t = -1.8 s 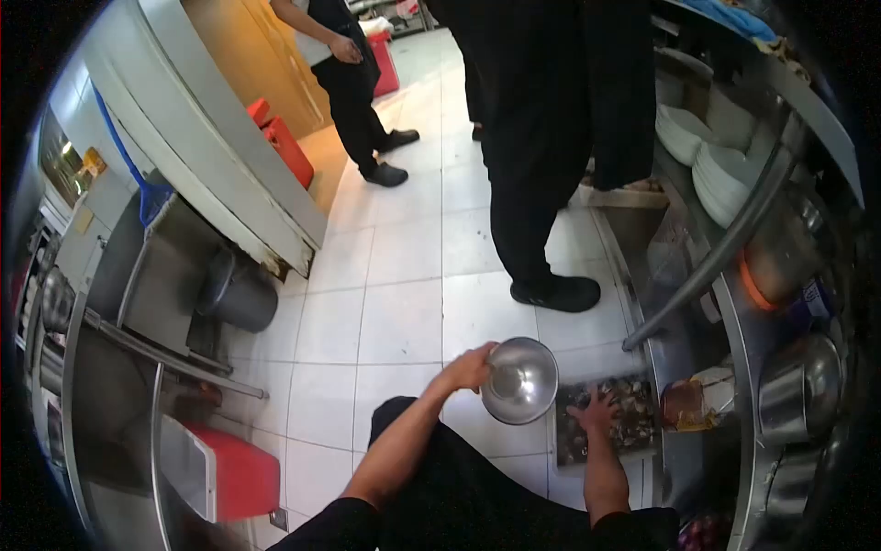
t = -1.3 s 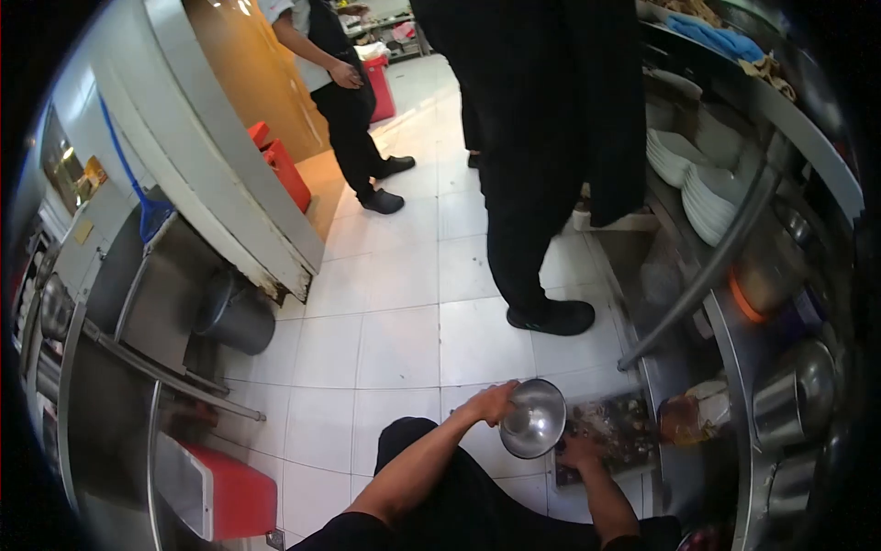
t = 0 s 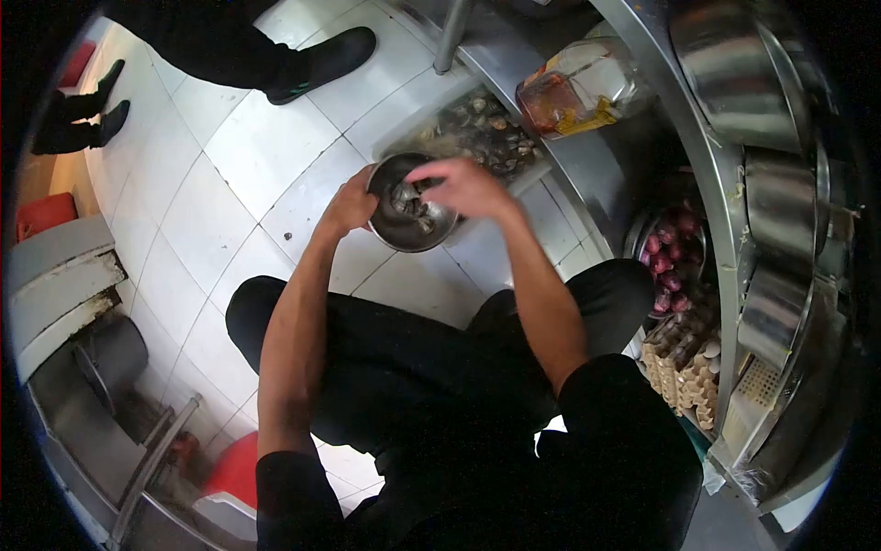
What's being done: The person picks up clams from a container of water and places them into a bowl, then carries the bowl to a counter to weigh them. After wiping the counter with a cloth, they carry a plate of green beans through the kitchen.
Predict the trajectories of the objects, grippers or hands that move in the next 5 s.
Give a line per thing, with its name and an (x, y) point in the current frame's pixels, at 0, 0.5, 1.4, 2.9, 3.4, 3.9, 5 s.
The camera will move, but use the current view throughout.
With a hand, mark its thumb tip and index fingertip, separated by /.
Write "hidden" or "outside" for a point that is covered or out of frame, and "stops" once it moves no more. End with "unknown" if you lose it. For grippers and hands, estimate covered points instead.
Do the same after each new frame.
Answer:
stainless steel bowl: (413, 202) (387, 206) (398, 196) (415, 189) (420, 184) (359, 158) (398, 177)
left hand: (374, 197)/(387, 168) (344, 214)/(357, 180) (358, 201)/(370, 168) (378, 193)/(388, 164) (381, 191)/(393, 159) (323, 184)/(326, 148) (361, 190)/(367, 153)
right hand: (427, 198)/(413, 178) (454, 190)/(457, 160) (458, 128)/(452, 122) (419, 170)/(407, 160) (456, 169)/(446, 148) (493, 154)/(498, 134) (496, 151)/(482, 144)

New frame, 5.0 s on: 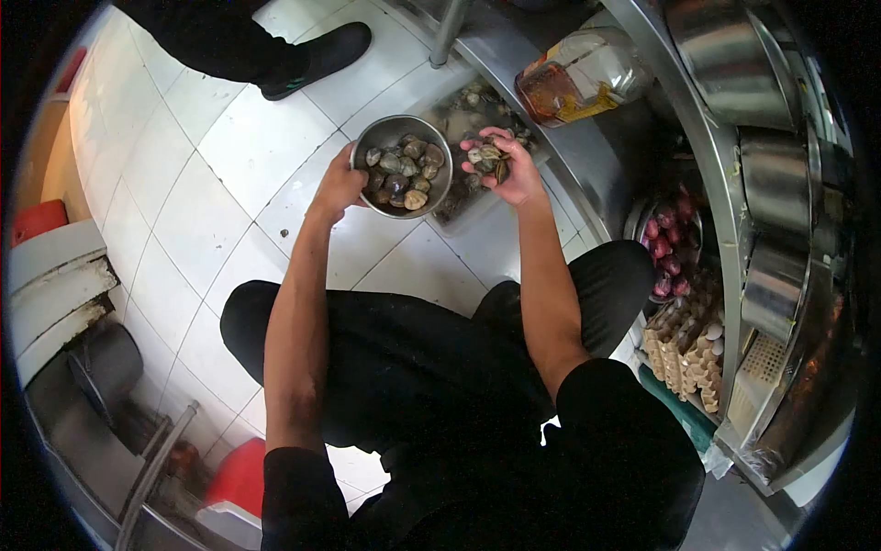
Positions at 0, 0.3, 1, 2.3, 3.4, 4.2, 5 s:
stainless steel bowl: (401, 167) (413, 171) (385, 166) (407, 176) (416, 171) (348, 130) (333, 147)
left hand: (364, 179)/(369, 143) (376, 181)/(381, 146) (348, 187)/(354, 149) (371, 184)/(375, 149) (379, 182)/(378, 142) (318, 161)/(312, 131) (305, 182)/(299, 149)
right hand: (499, 138)/(485, 132) (475, 141)/(463, 134) (451, 139)/(445, 131) (398, 158)/(395, 154) (464, 134)/(462, 130) (470, 179)/(469, 174) (409, 169)/(395, 156)

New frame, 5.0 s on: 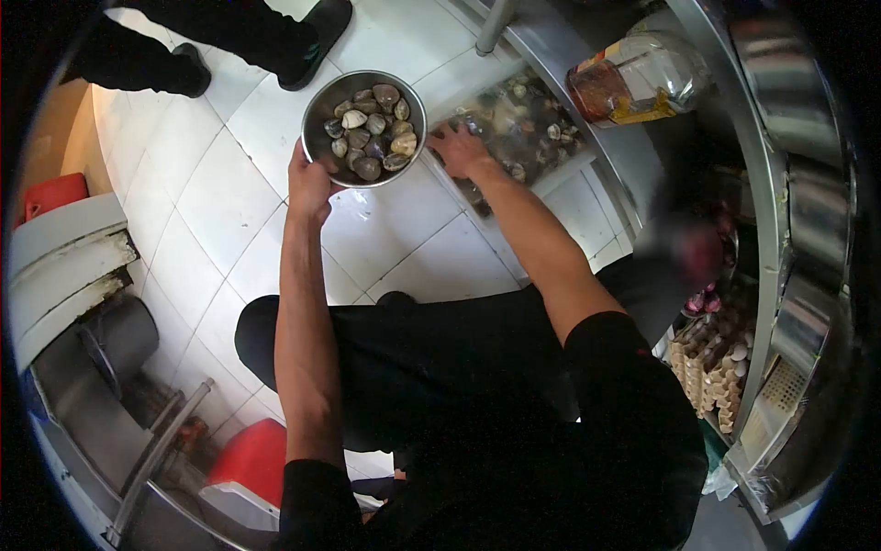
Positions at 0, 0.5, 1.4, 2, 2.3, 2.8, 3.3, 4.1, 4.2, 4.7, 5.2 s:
stainless steel bowl: (363, 128) (394, 134) (356, 126) (367, 131) (413, 144) (436, 153) (413, 160) (442, 149) (446, 147) (417, 129) (213, 255)
left hand: (332, 164)/(327, 129) (357, 161)/(356, 122) (334, 164)/(327, 135) (337, 167)/(331, 135) (378, 166)/(378, 129) (401, 172)/(404, 135) (377, 186)/(378, 147) (405, 173)/(407, 133) (408, 173)/(412, 131) (386, 161)/(381, 119) (213, 373)/(172, 270)
right hand: (444, 155)/(429, 141) (517, 133)/(497, 120) (490, 140)/(480, 135) (496, 138)/(491, 130) (533, 126)/(521, 116) (469, 125)/(470, 113) (504, 133)/(501, 129) (490, 118)/(487, 113) (474, 123)/(466, 100) (471, 172)/(474, 166) (227, 412)/(94, 258)

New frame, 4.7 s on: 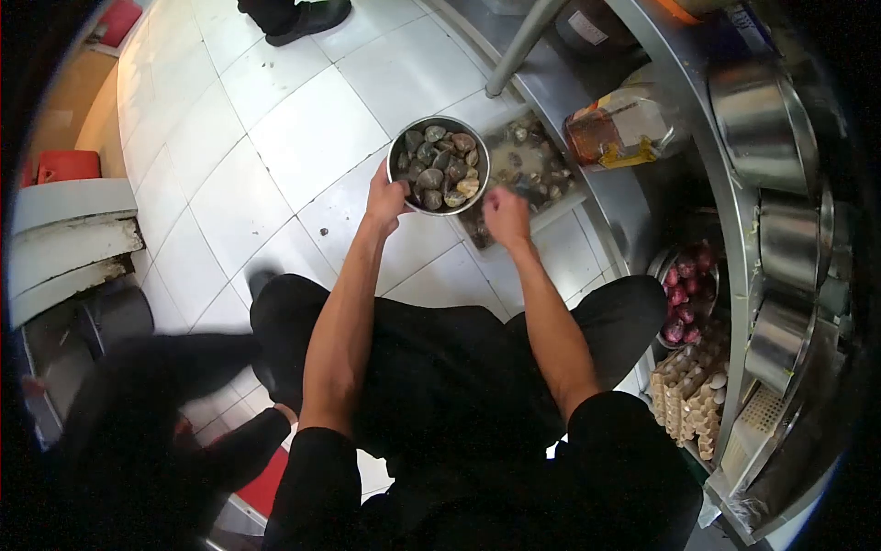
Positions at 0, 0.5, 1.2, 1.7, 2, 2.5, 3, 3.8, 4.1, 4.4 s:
stainless steel bowl: (438, 165) (299, 240) hidden hidden hidden hidden hidden hidden hidden hidden
left hand: (408, 190)/(407, 152) (272, 343)/(240, 249) unknown
right hand: (480, 208)/(482, 203) (333, 351)/(241, 205) unknown

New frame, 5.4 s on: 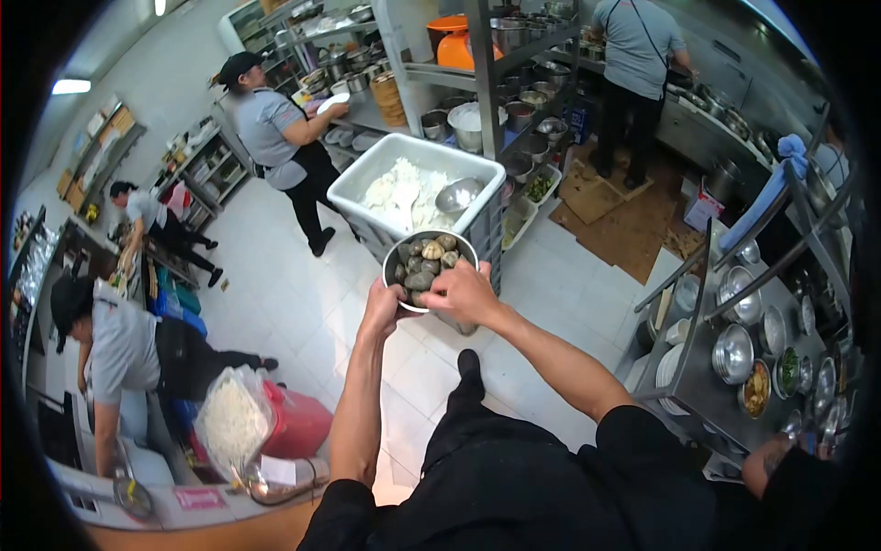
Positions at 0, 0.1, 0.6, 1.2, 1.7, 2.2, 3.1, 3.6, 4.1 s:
stainless steel bowl: (429, 269) (428, 224) (401, 35) (447, 21) stops
small handful of clams: hidden hidden (570, 143) (572, 164) (574, 176) (546, 108) outside outside hidden
left hand: (403, 297)/(408, 271) (403, 249)/(411, 226) (372, 45)/(381, 47) (419, 13)/(423, 14) (415, 13)/(417, 12) (421, 21)/(424, 18) (419, 7)/(416, 6) (421, 16)/(421, 16) (417, 11)/(416, 11)
right hand: (425, 301)/(442, 302) (428, 239)/(441, 245) (586, 136)/(573, 132) (578, 156)/(572, 156) (576, 164)/(574, 169) (527, 18)/(520, 11) outside outside outside

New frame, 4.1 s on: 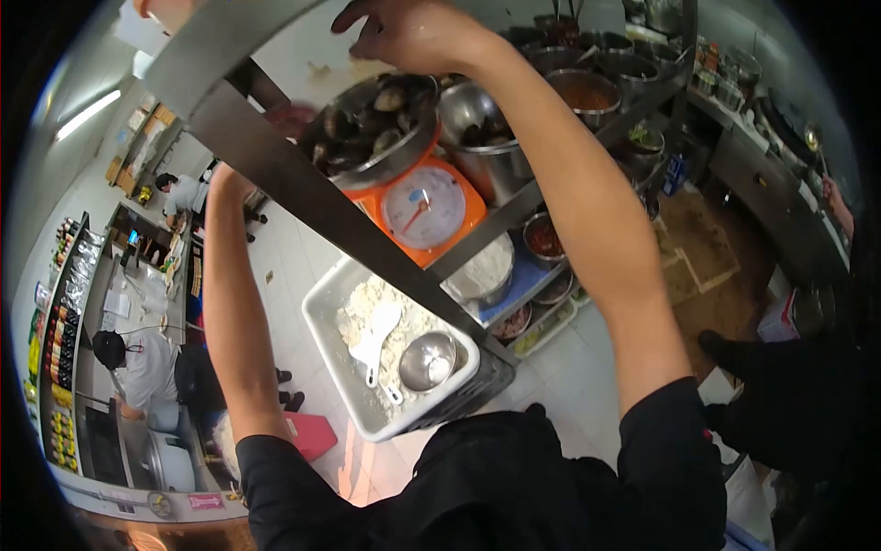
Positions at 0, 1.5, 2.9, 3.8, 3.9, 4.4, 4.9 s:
stainless steel bowl: (373, 131) (310, 350) outside hidden hidden hidden hidden
small handful of clams: hidden (410, 487) outside hidden hidden hidden hidden
left hand: (297, 129)/(310, 115) (282, 334)/(285, 334) outside unknown
right hand: (359, 50)/(342, 32) (415, 467)/(415, 461) outside unknown

